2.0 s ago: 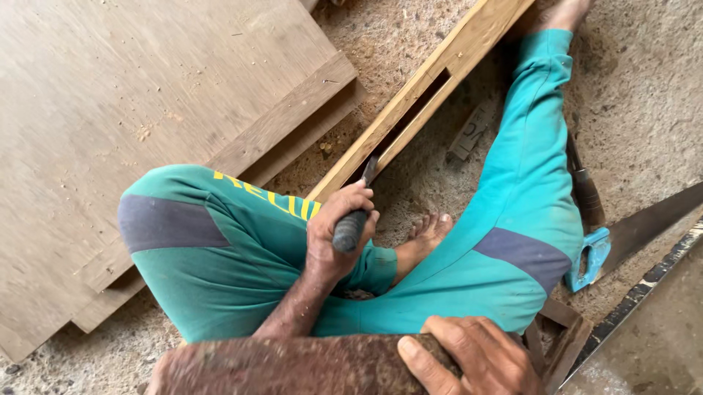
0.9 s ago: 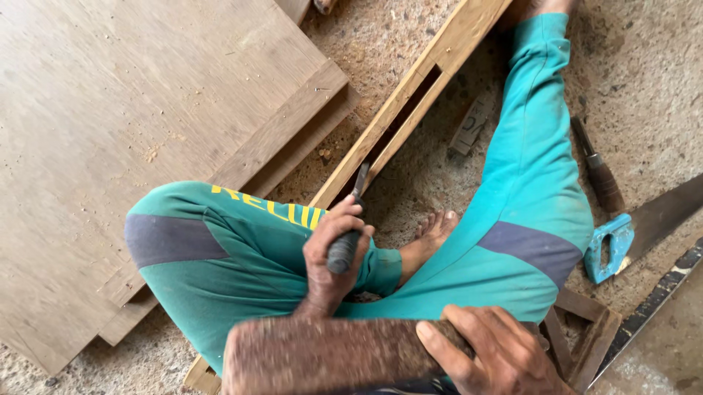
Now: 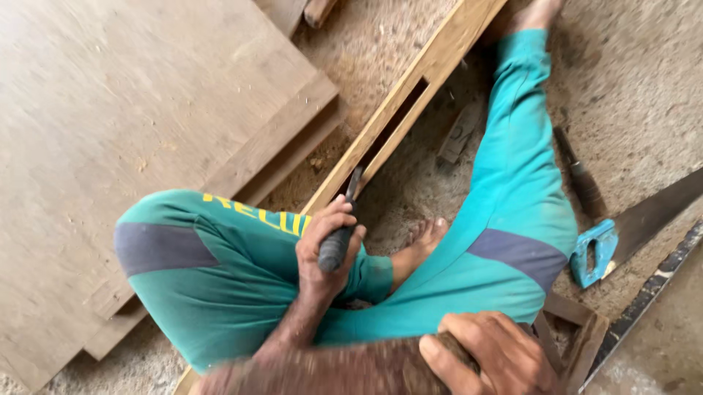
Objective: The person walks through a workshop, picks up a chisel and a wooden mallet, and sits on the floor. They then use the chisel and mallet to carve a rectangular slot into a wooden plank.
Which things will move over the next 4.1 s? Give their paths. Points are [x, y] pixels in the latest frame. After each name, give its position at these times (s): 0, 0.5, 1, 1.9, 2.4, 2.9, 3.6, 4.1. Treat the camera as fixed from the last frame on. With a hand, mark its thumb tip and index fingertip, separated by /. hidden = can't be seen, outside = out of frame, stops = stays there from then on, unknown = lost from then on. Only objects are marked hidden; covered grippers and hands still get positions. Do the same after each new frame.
black-handled chisel: [339, 234] [350, 222] [343, 218] [336, 207] [372, 172] outside [322, 137] [341, 173]
wooden club mallet: [346, 373] [357, 304] [326, 342] [352, 281] [430, 258] [452, 237] [449, 237] [452, 246]
left hand: [361, 226]/[350, 215] [371, 219]/[364, 211] [361, 223]/[358, 209] [358, 210]/[353, 191] [389, 187]/[384, 166] [573, 29]/outside [340, 152]/[326, 127] [360, 189]/[348, 166]
right hand: [440, 356]/[433, 331] [449, 331]/[428, 288] [442, 336]/[429, 302] [426, 291]/[408, 260] [440, 325]/[471, 274] [461, 294]/[474, 246] [442, 261]/[451, 240] [442, 256]/[442, 241]

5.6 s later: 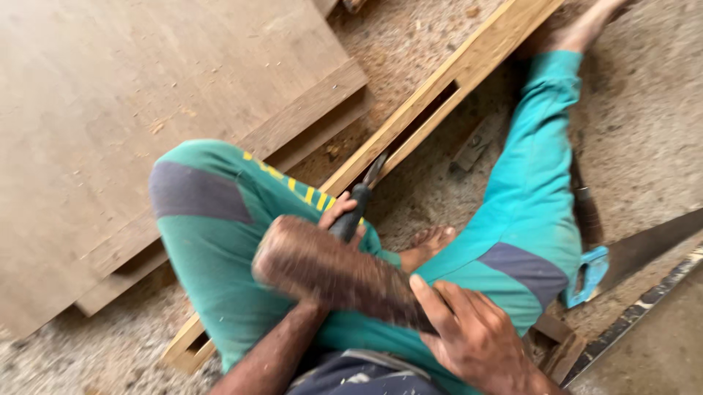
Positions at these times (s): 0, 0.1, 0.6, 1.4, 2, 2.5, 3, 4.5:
black-handled chisel: [354, 211] [343, 221] [355, 200] [364, 185] [364, 187] [362, 183] [367, 182] [351, 196]
wooden club mallet: [351, 280] [326, 323] [357, 277] [352, 233] [286, 269] [278, 340] [353, 235] [317, 296]
left hand: [361, 223]/[350, 203] [362, 229]/[349, 208] [374, 213]/[363, 200] [382, 187]/[373, 171] [380, 189]/[371, 170] [379, 189]/[373, 171] [386, 192]/[380, 170] [366, 206]/[364, 193]
right hand: [425, 333]/[414, 280] [425, 349]/[418, 309] [421, 334]/[433, 285] [427, 303]/[418, 237] [404, 312]/[386, 256] [413, 310]/[391, 280] [435, 283]/[422, 238] [417, 307]/[396, 259]

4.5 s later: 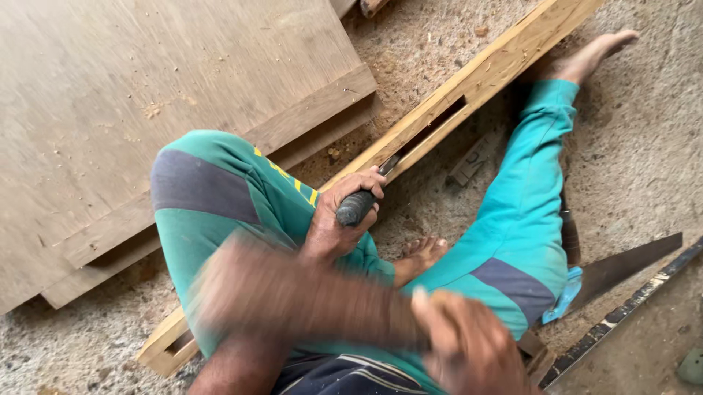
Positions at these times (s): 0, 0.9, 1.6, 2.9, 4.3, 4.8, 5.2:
black-handled chisel: [361, 200] [380, 184] [377, 193] [390, 208] [383, 191] [407, 147] [402, 154]
wooden club mallet: [324, 302] [363, 229] [371, 246] [348, 305] [346, 312] [402, 216] [387, 216]
left hand: [375, 212]/[375, 199] [390, 195]/[389, 186] [385, 204]/[382, 199] [412, 219]/[404, 198] [394, 200]/[392, 181] [402, 205]/[401, 174] [400, 196]/[399, 175]
right hand: [422, 321]/[415, 273] [429, 313]/[435, 245] [434, 318]/[427, 259] [428, 361]/[442, 316] [427, 359]/[448, 311] [440, 293]/[465, 237] [433, 291]/[445, 229]

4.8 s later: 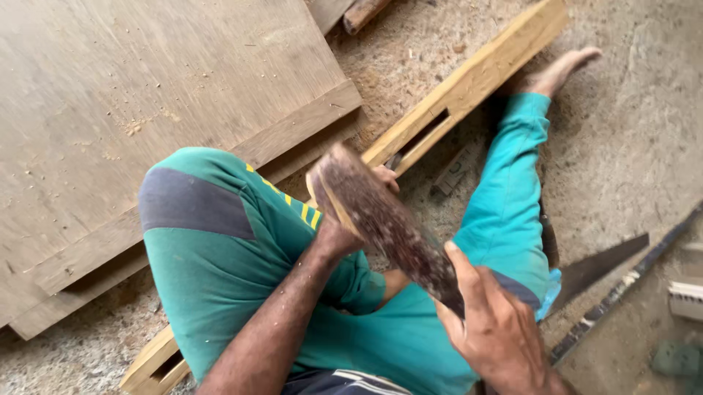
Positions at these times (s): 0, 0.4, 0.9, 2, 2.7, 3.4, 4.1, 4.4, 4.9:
black-handled chisel: [391, 165] [386, 171] [385, 194] [385, 178] [373, 195] [374, 190] [384, 194] [488, 104] [404, 71]
wooden club mallet: [390, 233] [375, 233] [356, 231] [376, 220] [353, 281] [347, 354] [443, 217] [398, 266] [399, 267]
left hand: [389, 221]/[387, 192] [386, 212]/[385, 191] [395, 194]/[393, 177] [391, 199]/[388, 181] [390, 200]/[389, 182] [387, 198]/[384, 180] [400, 204]/[403, 178] [522, 108]/[511, 90] [427, 84]/[414, 52]
right hand: [431, 307]/[452, 251] [425, 305]/[433, 245] [426, 309]/[428, 248] [428, 293]/[429, 240] [443, 299]/[438, 254] [452, 307]/[461, 291] [440, 289]/[472, 268] [402, 288]/[409, 271] [433, 154]/[456, 130]

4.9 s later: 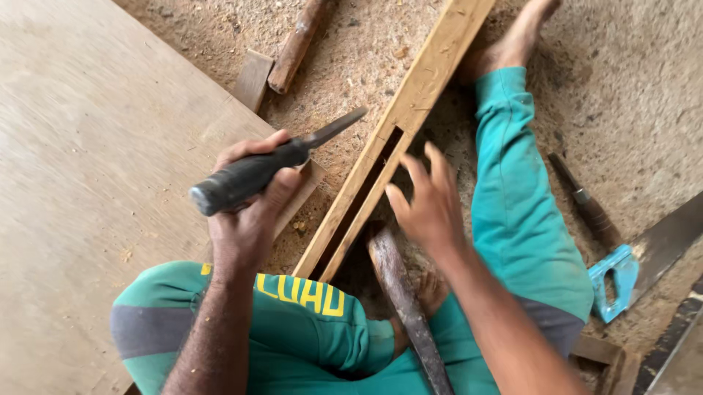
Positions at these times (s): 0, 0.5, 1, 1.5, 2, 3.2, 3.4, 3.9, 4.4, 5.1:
black-handled chisel: [266, 168] [223, 163] [232, 170] [233, 170] [229, 172] [224, 171] [232, 172] [274, 284] [329, 274] [344, 249]
wooden club mallet: [406, 307] [406, 307] [406, 307] [406, 307] [406, 307] [406, 307] [406, 307] [406, 307] [407, 324] [375, 309]
left hand: [295, 171]/[272, 142] [251, 160]/[230, 142] [261, 165]/[240, 145] [262, 167]/[242, 148] [258, 166]/[241, 148] [255, 167]/[239, 149] [264, 168]/[245, 149] [300, 282]/[281, 265] [347, 273]/[333, 258] [359, 255]/[343, 244]
right hand: [388, 192]/[407, 156] [393, 159]/[411, 134] [401, 141]/[405, 124] [379, 157]/[393, 133] [420, 103]/[426, 102] [400, 146]/[396, 143] [412, 157]/[435, 149] [374, 187]/[393, 180] [375, 310]/[404, 258] [421, 386]/[410, 331]

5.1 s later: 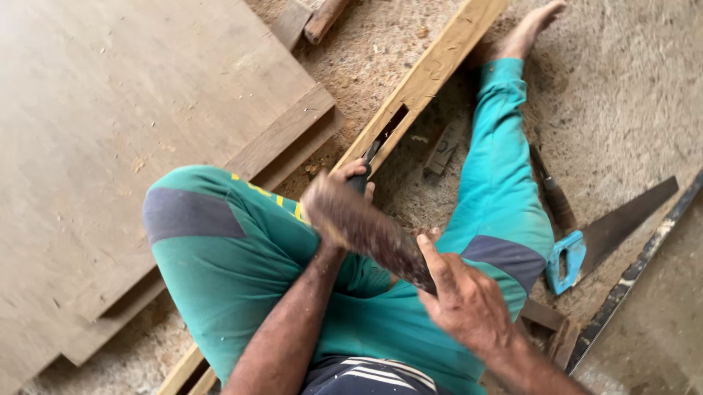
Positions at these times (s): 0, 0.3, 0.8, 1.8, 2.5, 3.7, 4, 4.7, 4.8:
black-handled chisel: [360, 176] [355, 190] [366, 160] [361, 185] [354, 190] [351, 178] [356, 176] [370, 165] [364, 177]
wooden club mallet: [379, 236] [372, 250] [377, 217] [345, 330] [345, 279] [333, 240] [350, 225] [341, 226] [282, 304]
left hand: [373, 184]/[361, 170] [373, 187]/[364, 172] [353, 185]/[352, 168] [377, 188]/[367, 173] [371, 193]/[364, 177] [360, 185]/[354, 162] [366, 181]/[360, 159] [381, 174]/[371, 151] [385, 175]/[370, 152]
right hand: [420, 293]/[423, 233] [430, 279]/[425, 251] [422, 277]/[426, 226] [425, 285]/[404, 266] [401, 332]/[397, 270] [411, 283]/[397, 220] [422, 277]/[397, 211] [419, 290]/[412, 219] [407, 316]/[396, 260]

